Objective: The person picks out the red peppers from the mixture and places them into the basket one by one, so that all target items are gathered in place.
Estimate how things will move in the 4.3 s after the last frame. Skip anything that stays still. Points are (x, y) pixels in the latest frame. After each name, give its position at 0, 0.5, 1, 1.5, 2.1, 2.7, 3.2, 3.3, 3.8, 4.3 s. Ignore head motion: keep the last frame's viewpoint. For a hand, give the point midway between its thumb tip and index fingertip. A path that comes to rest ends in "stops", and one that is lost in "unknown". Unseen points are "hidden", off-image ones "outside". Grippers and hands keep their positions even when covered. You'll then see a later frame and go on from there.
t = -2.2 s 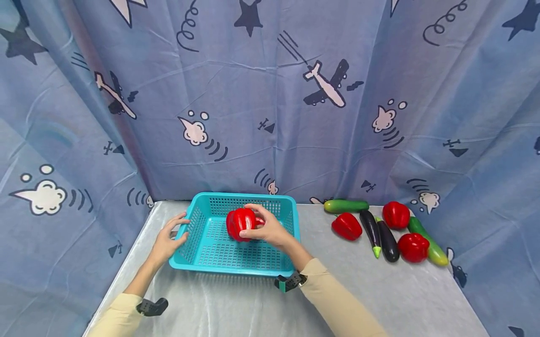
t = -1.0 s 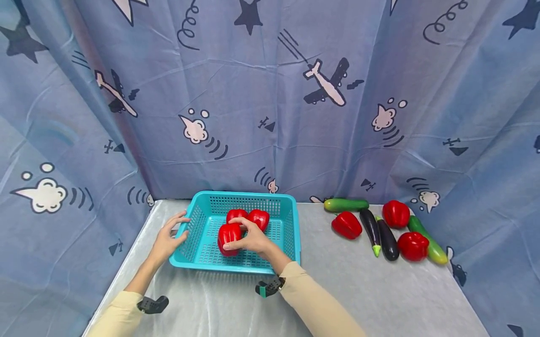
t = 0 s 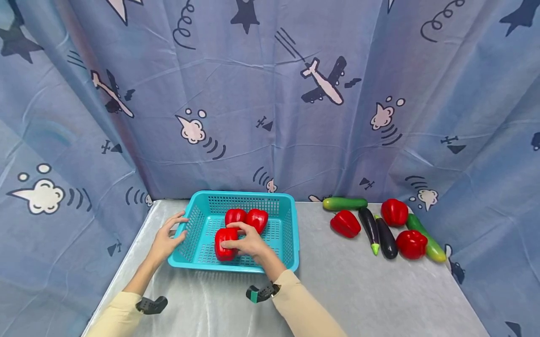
red bell pepper: (226, 244) (226, 247) (219, 248) (208, 247) (206, 249) stops
right hand: (235, 235) (236, 239) (228, 240) (219, 237) (216, 241) (216, 240) (221, 230) (225, 229) (249, 220) (274, 215)

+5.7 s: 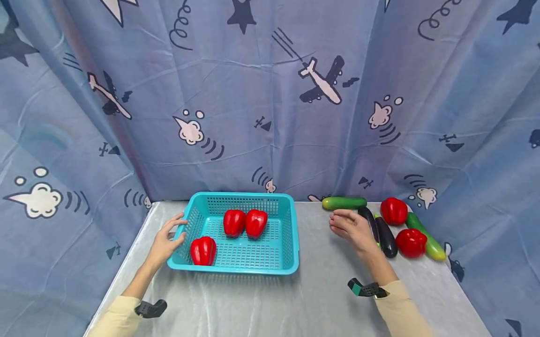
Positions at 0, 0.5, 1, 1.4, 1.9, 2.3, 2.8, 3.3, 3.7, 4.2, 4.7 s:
red bell pepper: (345, 224) (345, 224) (345, 224) (345, 224) (345, 224) (345, 224) (343, 222) (336, 220) (325, 217) (310, 216) (293, 214)
right hand: (342, 215) (360, 211) (361, 211) (355, 214) (355, 215) (354, 215) (354, 213) (349, 210) (339, 209) (320, 207) (302, 211)

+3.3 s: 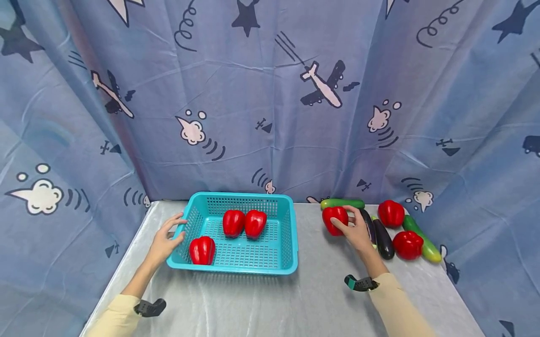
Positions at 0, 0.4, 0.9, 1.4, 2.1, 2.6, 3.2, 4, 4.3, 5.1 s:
red bell pepper: (335, 221) (324, 218) (310, 217) (293, 214) (269, 221) (254, 229) (240, 233) (231, 243) (228, 249) (223, 247)
right hand: (347, 211) (337, 210) (319, 208) (302, 212) (277, 217) (262, 224) (249, 227) (240, 236) (237, 240) (231, 238)

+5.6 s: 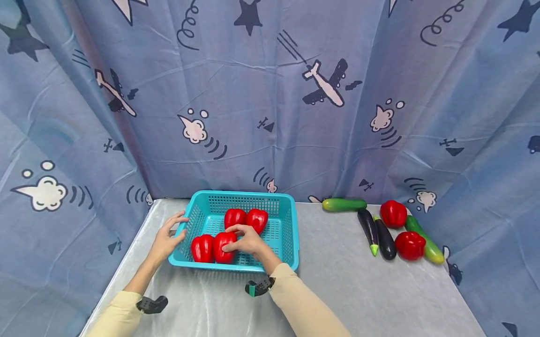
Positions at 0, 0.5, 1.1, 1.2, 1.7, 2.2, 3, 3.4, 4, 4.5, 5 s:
right hand: (233, 239) (234, 239) (234, 240) (234, 240) (235, 239) (240, 231) (274, 219) (292, 217) (327, 221) (359, 226) (385, 227)

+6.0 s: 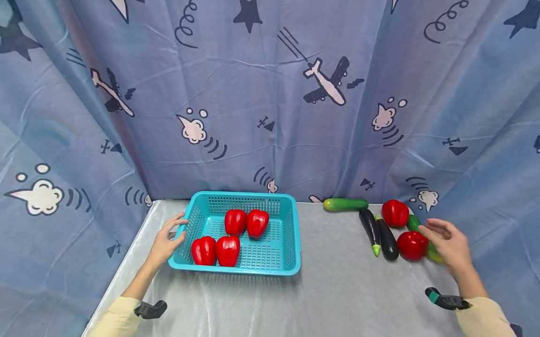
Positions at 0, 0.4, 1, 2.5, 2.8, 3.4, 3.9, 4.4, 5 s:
red bell pepper: (413, 245) (413, 245) (414, 246) (394, 233) (384, 232) (364, 230) (350, 228) (342, 229) (326, 229)
right hand: (429, 224) (426, 228) (423, 235) (405, 225) (394, 223) (374, 221) (361, 220) (355, 221) (337, 220)

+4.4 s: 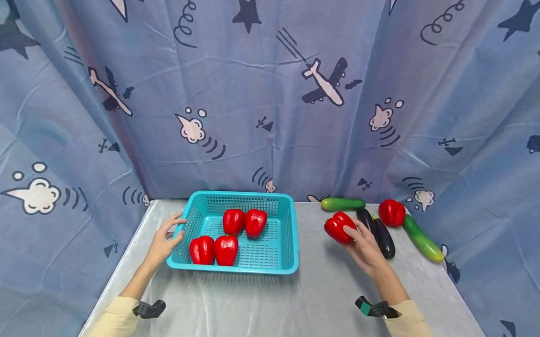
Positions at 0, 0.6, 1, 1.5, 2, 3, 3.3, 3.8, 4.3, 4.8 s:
red bell pepper: (340, 228) (323, 228) (314, 223) (292, 222) (278, 223) (251, 242) (251, 245) (250, 249) stops
right hand: (352, 221) (335, 220) (324, 215) (303, 216) (287, 217) (260, 235) (258, 238) (256, 241) (257, 247) (256, 246)

